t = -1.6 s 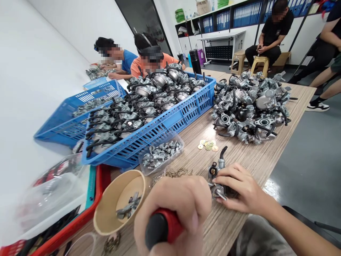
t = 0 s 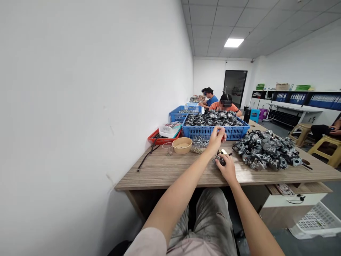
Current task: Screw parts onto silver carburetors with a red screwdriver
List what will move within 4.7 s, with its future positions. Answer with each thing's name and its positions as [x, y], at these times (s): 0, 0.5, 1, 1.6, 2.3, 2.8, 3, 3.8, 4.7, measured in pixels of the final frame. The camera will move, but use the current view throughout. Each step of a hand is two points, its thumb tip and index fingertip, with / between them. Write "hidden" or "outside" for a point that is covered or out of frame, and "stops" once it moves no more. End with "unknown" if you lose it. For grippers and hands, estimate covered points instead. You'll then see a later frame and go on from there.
left hand: [225, 126]/[225, 131] [219, 127]/[219, 130] [222, 129]/[222, 131] [218, 124]/[220, 132] [220, 121]/[222, 131] stops

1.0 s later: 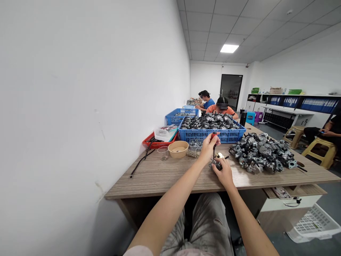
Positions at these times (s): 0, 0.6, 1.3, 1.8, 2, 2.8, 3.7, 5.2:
left hand: [218, 133]/[219, 135] [215, 128]/[217, 136] [217, 125]/[219, 135] stops

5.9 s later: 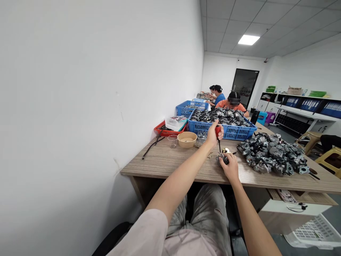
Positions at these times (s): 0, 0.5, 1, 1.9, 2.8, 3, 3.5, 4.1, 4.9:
red-handled screwdriver: [218, 137] [210, 142] [210, 142] [210, 136] [214, 142] stops
left hand: [219, 116]/[221, 130] [211, 127]/[213, 128] [211, 128]/[212, 129] [208, 116]/[209, 130] [212, 120]/[211, 137] [213, 121]/[212, 137] [214, 124]/[213, 138] stops

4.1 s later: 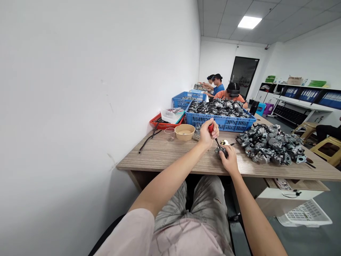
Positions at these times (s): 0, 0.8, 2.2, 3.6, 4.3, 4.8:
red-handled screwdriver: [214, 135] [214, 135] [213, 134] [216, 136] [222, 137] [221, 136]
left hand: [214, 115]/[213, 131] [213, 115]/[213, 131] [212, 114]/[212, 130] [220, 114]/[218, 131] [223, 117]/[227, 128] [219, 115]/[223, 126]

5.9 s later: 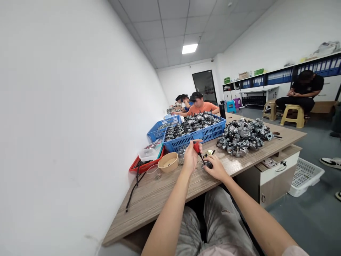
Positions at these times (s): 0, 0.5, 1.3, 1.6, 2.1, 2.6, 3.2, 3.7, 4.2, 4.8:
red-handled screwdriver: [199, 153] [199, 151] [197, 146] [194, 146] [196, 145] [195, 149] [202, 150] stops
left hand: [193, 139]/[200, 142] [192, 135]/[195, 142] [187, 133]/[197, 139] [184, 133]/[195, 138] [189, 134]/[199, 140] [185, 133]/[196, 140] [195, 132]/[204, 139] [201, 133]/[208, 138] [195, 133]/[202, 139] [200, 132]/[205, 137]

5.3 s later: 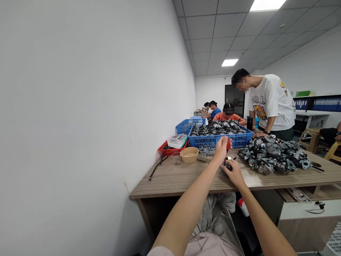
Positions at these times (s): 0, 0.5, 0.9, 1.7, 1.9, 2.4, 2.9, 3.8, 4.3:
left hand: [227, 134]/[231, 141] [226, 135]/[230, 140] [228, 136]/[230, 138] [226, 135]/[229, 138] [227, 135]/[230, 139] [225, 134]/[229, 139] [226, 135]/[228, 138] [229, 135]/[230, 140] [234, 141]/[229, 138]

